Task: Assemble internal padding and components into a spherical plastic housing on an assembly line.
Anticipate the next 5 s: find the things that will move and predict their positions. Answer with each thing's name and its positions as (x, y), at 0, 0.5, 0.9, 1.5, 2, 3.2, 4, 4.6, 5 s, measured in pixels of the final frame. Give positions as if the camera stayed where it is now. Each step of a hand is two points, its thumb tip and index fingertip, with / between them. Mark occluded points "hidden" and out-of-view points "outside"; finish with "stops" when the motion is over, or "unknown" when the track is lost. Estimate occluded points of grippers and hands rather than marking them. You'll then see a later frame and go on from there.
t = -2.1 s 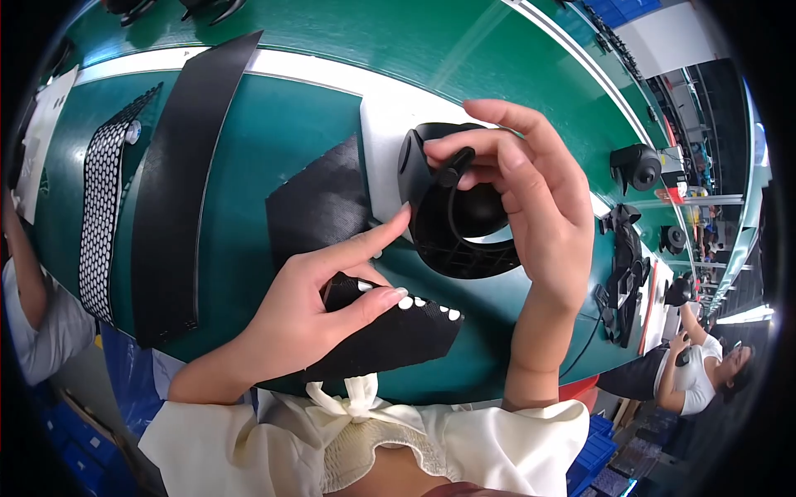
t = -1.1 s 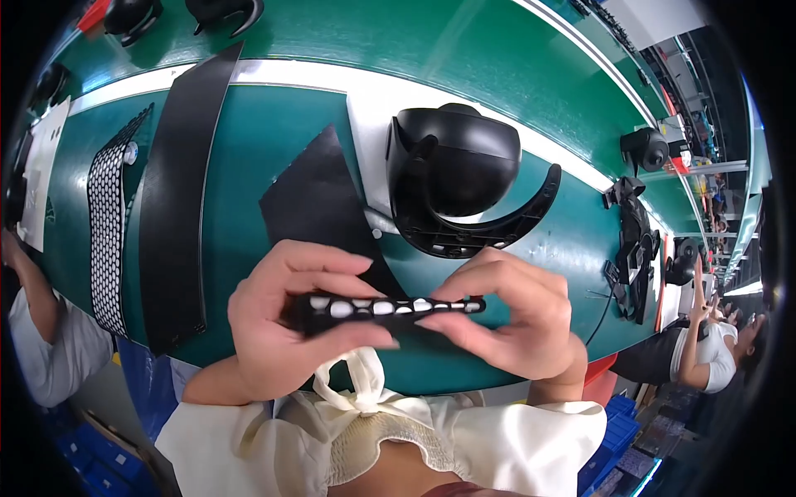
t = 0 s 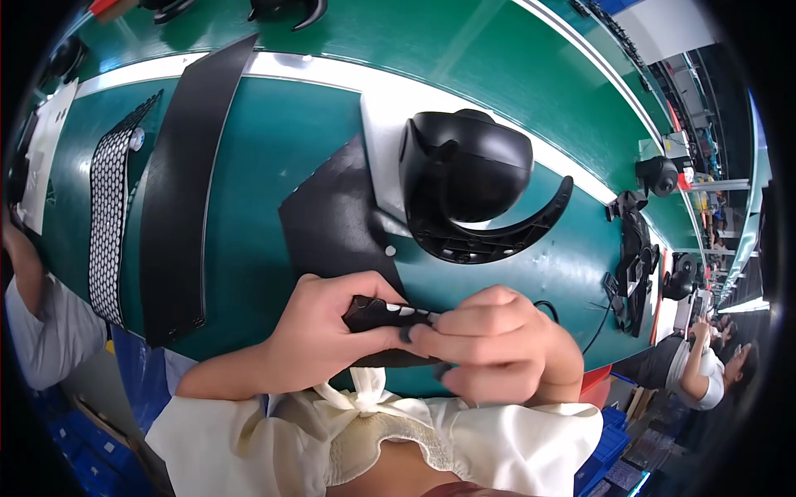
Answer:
black spherical housing with curved stand: (470, 178) (478, 172) (480, 171) (457, 172) (464, 178) (464, 177) (479, 168) stops
black sheet of adhesive pads with white holes: (392, 329) (409, 313) (413, 308) (410, 306) (413, 314) (413, 309) (431, 304) (438, 298) (459, 289)
small round black rubber pad: (442, 370) (585, 190) (570, 181) (579, 141) hidden hidden hidden hidden hidden
left hand: (405, 329)/(390, 309) (403, 317)/(392, 297) (411, 308)/(389, 292) (406, 308)/(388, 290) (403, 330)/(398, 302) (403, 321)/(392, 295) (403, 311)/(404, 294) (415, 321)/(420, 309) (423, 323)/(432, 302)
right hand: (446, 358)/(463, 356) (552, 208)/(592, 187) (550, 204)/(584, 180) (550, 187)/(583, 153) (560, 201)/(578, 177) (514, 239)/(497, 201) (560, 256)/(600, 216) (513, 253)/(523, 246) (510, 218)/(513, 213)

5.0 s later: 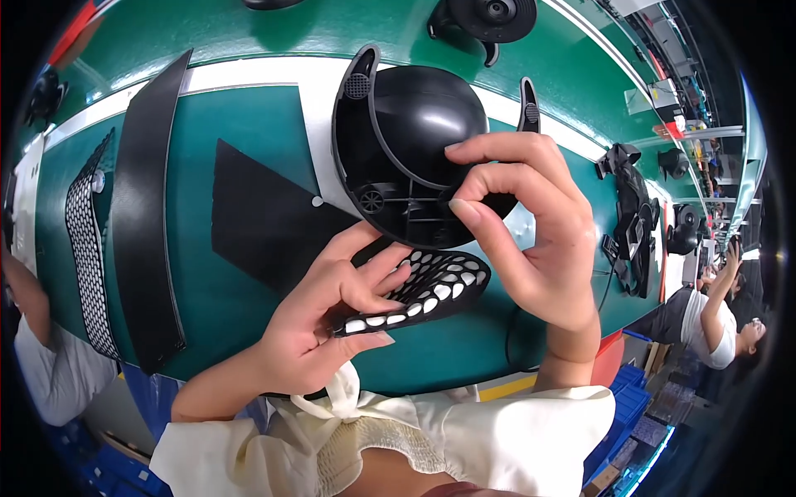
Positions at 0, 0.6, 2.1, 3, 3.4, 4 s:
black sheet of adhesive pads with white holes: (420, 296) (416, 294) (370, 322) (419, 321) (417, 319) (415, 303)
left hand: (384, 336)/(387, 316) (380, 332)/(384, 308) (362, 320)/(358, 302) (393, 344)/(389, 333) (387, 338)/(379, 329) (379, 318)/(377, 304)
right hand: (473, 205)/(477, 199) (464, 206)/(476, 199) (410, 323)/(412, 298) (471, 244)/(473, 232) (470, 245)/(472, 235) (456, 235)/(460, 178)

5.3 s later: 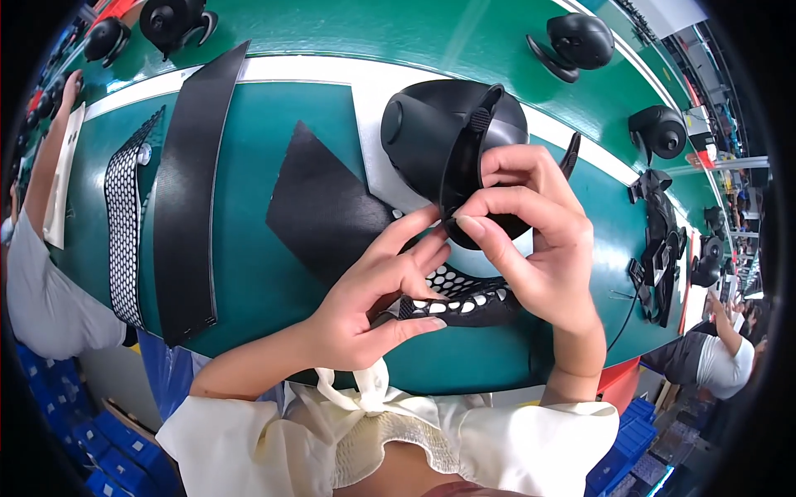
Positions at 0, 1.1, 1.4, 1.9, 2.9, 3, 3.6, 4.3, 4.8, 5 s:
black spherical housing with curved stand: (458, 149) (465, 151) (428, 158) (466, 63) (613, 54) stops
black spherical housing with curved stand: (576, 43) (576, 43) (576, 43) (576, 43) (576, 43) (576, 43) (706, 118) (500, 188) (471, 170) (471, 170)
black sheet of adhesive pads with white holes: (460, 302) (453, 290) (433, 279) (413, 270) (388, 256) (381, 257) (383, 302) (424, 314) (359, 305) (355, 302)
left hand: (434, 327)/(433, 312) (427, 309)/(426, 292) (425, 284)/(417, 272) (399, 270)/(394, 262) (362, 260)/(350, 244) (357, 265)/(343, 247) (351, 301)/(350, 281) (377, 312)/(371, 295) (347, 327)/(304, 270) (352, 319)/(329, 270)
right hand: (475, 225)/(474, 210) (442, 223)/(484, 161) (489, 199)/(529, 155) (487, 152)/(481, 138) (543, 71)/(536, 55) (581, 70)/(588, 57) (678, 113)/(645, 83) (551, 94)/(525, 125) (421, 350)/(443, 264) (411, 314)/(422, 274)

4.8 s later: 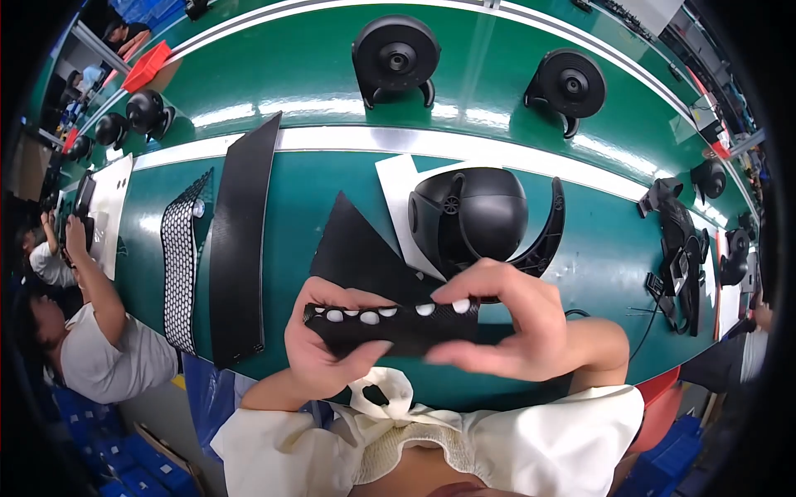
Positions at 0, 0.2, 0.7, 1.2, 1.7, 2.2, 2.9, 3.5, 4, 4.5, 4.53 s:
black spherical housing with curved stand: (478, 221) (478, 221) (478, 221) (460, 229) (458, 227) (456, 229) (473, 229) (461, 225) (456, 224) stops
black sheet of adhesive pads with white holes: (392, 326) (390, 325) (390, 339) (425, 320) (445, 328) (443, 326) (429, 325) (421, 324) (415, 323) (400, 326) (397, 326)
small round black rubber pad: hidden hidden hidden (469, 138) (462, 164) (461, 169) (569, 186) (537, 189) hidden hidden hidden
left hand: (384, 347)/(352, 303) (389, 342)/(370, 302) (402, 341)/(402, 317) (422, 336)/(420, 314) (442, 340)/(449, 313) (441, 340)/(445, 310) (426, 339)/(426, 306) unknown
right hand: (438, 357)/(448, 291) (432, 332)/(437, 300) (461, 337)/(444, 313) (472, 209)/(483, 137) (467, 208)/(472, 154) (466, 202)/(470, 162) (577, 184)/(571, 177) (547, 193)/(544, 190) (535, 221)/(546, 200) (484, 360)/(502, 262) (453, 361)/(472, 272)

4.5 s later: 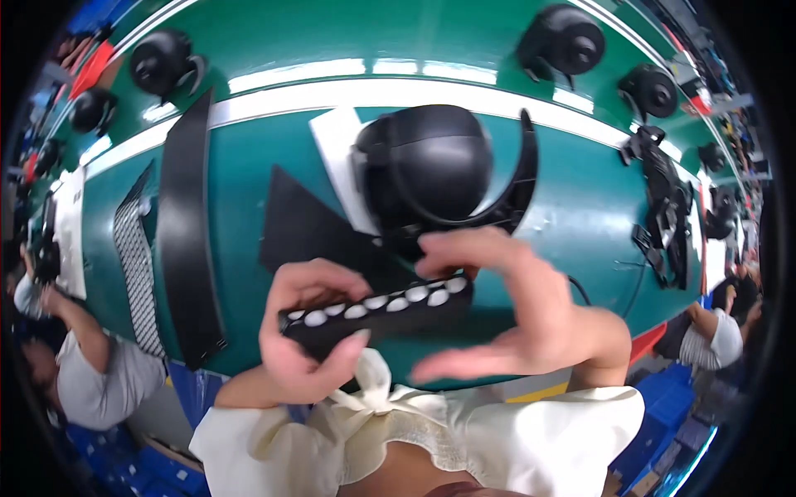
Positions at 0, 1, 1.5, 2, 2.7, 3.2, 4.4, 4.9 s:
black spherical housing with curved stand: (435, 174) (435, 174) (422, 172) (420, 166) (413, 173) (423, 169) (387, 169) (384, 165)
black sheet of adhesive pads with white holes: (377, 313) (370, 323) (396, 334) (387, 327) (397, 316) (407, 313) (370, 321) (404, 292)
left hand: (368, 341)/(345, 273) (362, 332)/(350, 314) (380, 355)/(390, 343) (373, 347)/(385, 330) (375, 343)/(388, 317) (379, 339)/(392, 313) (380, 328)/(386, 307) (366, 303)/(376, 284)
right hand: (451, 355)/(468, 245) (435, 359)/(408, 326) (427, 246)/(418, 191) (407, 253)/(387, 254) (477, 226)/(472, 218) (479, 219)/(489, 204) (420, 342)/(405, 321) (479, 217)/(495, 170)

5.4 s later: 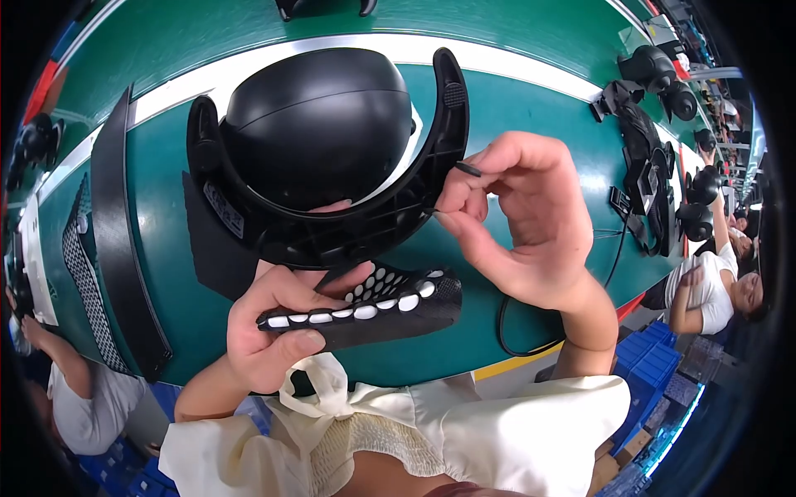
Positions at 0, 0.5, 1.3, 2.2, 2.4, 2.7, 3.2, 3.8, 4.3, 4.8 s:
black spherical housing with curved stand: (323, 149) (327, 144) (306, 151) (294, 146) (299, 145) (299, 148) (307, 145) (302, 150) outside outside
black sheet of adhesive pads with white holes: (367, 308) (367, 306) (358, 330) (336, 322) (338, 319) (339, 318) (350, 314) (352, 313) (342, 297) (335, 301)
small round black rubber pad: (468, 169) (498, 193) (369, 248) hidden hidden hidden hidden hidden hidden hidden
left hand: (318, 332)/(329, 305) (309, 318)/(325, 300) (328, 359)/(352, 335) (292, 341)/(307, 330) (292, 339)/(306, 325) (292, 338)/(303, 324) (308, 334)/(326, 315) (316, 334)/(336, 313) (293, 320)/(302, 311) (309, 312)/(311, 286)
right hand: (455, 215)/(478, 161) (452, 196)/(490, 162) (404, 250)/(385, 241) (545, 108)/(511, 110) (510, 105)/(434, 128) (458, 117)/(376, 136) (392, 211)/(381, 143) (358, 244)/(393, 134) (390, 33)/(384, 12) (430, 8)/outside

